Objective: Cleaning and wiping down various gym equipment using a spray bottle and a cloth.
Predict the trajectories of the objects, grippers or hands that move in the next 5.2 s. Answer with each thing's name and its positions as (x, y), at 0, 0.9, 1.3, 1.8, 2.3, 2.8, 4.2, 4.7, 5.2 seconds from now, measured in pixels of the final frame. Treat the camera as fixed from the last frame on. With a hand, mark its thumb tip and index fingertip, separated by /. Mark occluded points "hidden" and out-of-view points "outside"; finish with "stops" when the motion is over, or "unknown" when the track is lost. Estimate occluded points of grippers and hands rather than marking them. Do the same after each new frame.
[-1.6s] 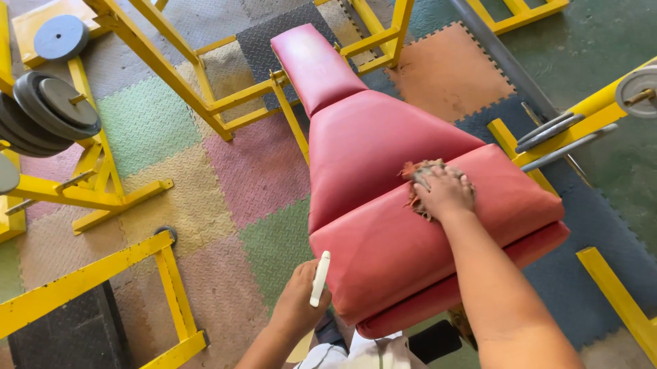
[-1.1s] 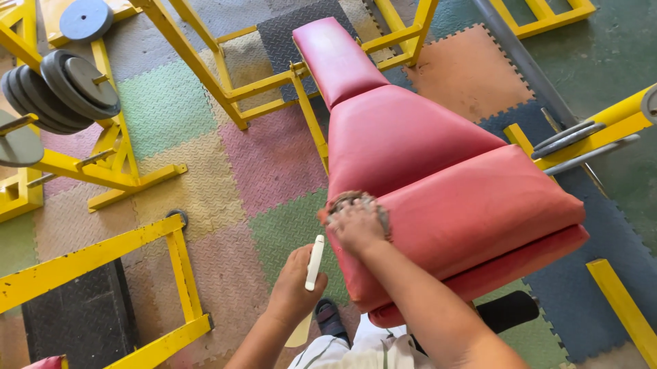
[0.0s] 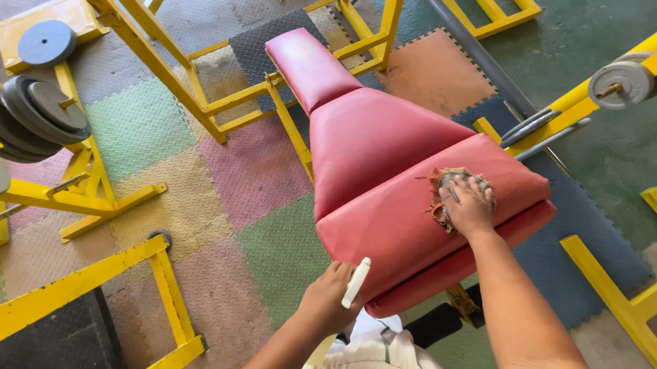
spray bottle with white trigger head: (343, 302) (328, 293) (325, 297) (321, 304) (317, 321) (320, 336) (492, 313) (519, 366) outside
brown cloth with orange frayed edge: (457, 196) (369, 257) (408, 218) (401, 199) (369, 251) (360, 256) (493, 160) (512, 198) (552, 340)
left hand: (360, 297)/(356, 272) (341, 282)/(337, 257) (336, 287)/(333, 261) (331, 295)/(328, 267) (329, 314)/(329, 281) (337, 325)/(340, 292) (499, 299)/(495, 268) (527, 349)/(517, 310) outside
right hand: (442, 192)/(450, 183) (350, 281)/(347, 263) (400, 236)/(397, 222) (380, 198)/(391, 185) (346, 275)/(344, 259) (350, 286)/(344, 266) (483, 161)/(484, 146) (502, 203)/(508, 183) (567, 317)/(531, 324)

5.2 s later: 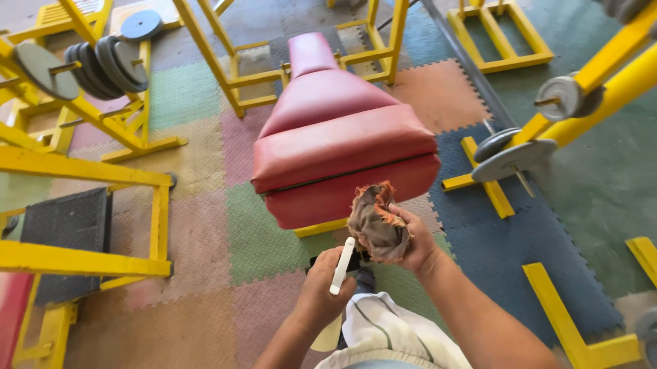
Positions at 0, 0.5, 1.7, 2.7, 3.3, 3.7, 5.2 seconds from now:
spray bottle with white trigger head: (336, 290) (406, 289) (454, 247) (433, 214) (419, 194) (412, 196) (388, 201)
brown cloth with orange frayed edge: (378, 222) (446, 232) (482, 200) (440, 147) (423, 135) (423, 125) (382, 167)
left hand: (348, 279)/(348, 249) (420, 281)/(420, 254) (460, 231)/(450, 209) (440, 208)/(426, 179) (425, 182)/(414, 163) (419, 178)/(410, 180) (384, 187)/(361, 180)
right hand: (389, 206)/(365, 208) (461, 213)/(433, 213) (498, 190)/(480, 184) (458, 129)/(435, 132) (439, 119)/(419, 121) (439, 110)/(418, 114) (387, 176)/(373, 171)

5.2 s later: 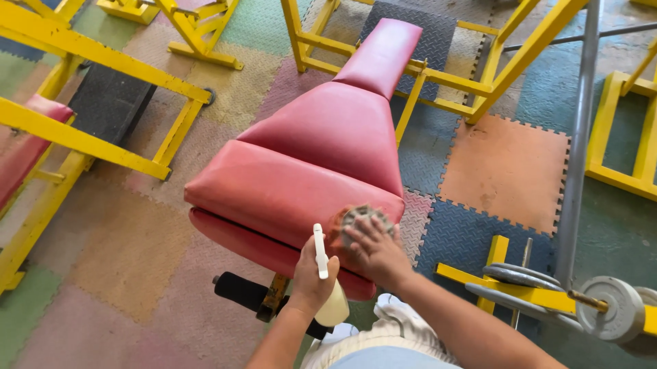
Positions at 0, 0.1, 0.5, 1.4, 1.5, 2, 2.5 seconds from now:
spray bottle with white trigger head: (326, 278) (323, 277) (318, 281) (306, 279) (299, 273) (284, 253) (274, 261)
brown cloth with orange frayed edge: (360, 230) (373, 204) (379, 192) (369, 189) (343, 199) (296, 174) (303, 160)
left hand: (334, 259)/(319, 234) (332, 258)/(313, 235) (326, 264)/(312, 240) (312, 263)/(292, 239) (304, 256)/(284, 233) (286, 237)/(264, 216) (277, 245)/(257, 223)
right hand: (355, 244)/(350, 226) (367, 210)/(365, 193) (373, 194)/(377, 182) (350, 195)/(356, 181) (326, 210)/(330, 193) (284, 189)/(279, 177) (294, 169)/(295, 157)

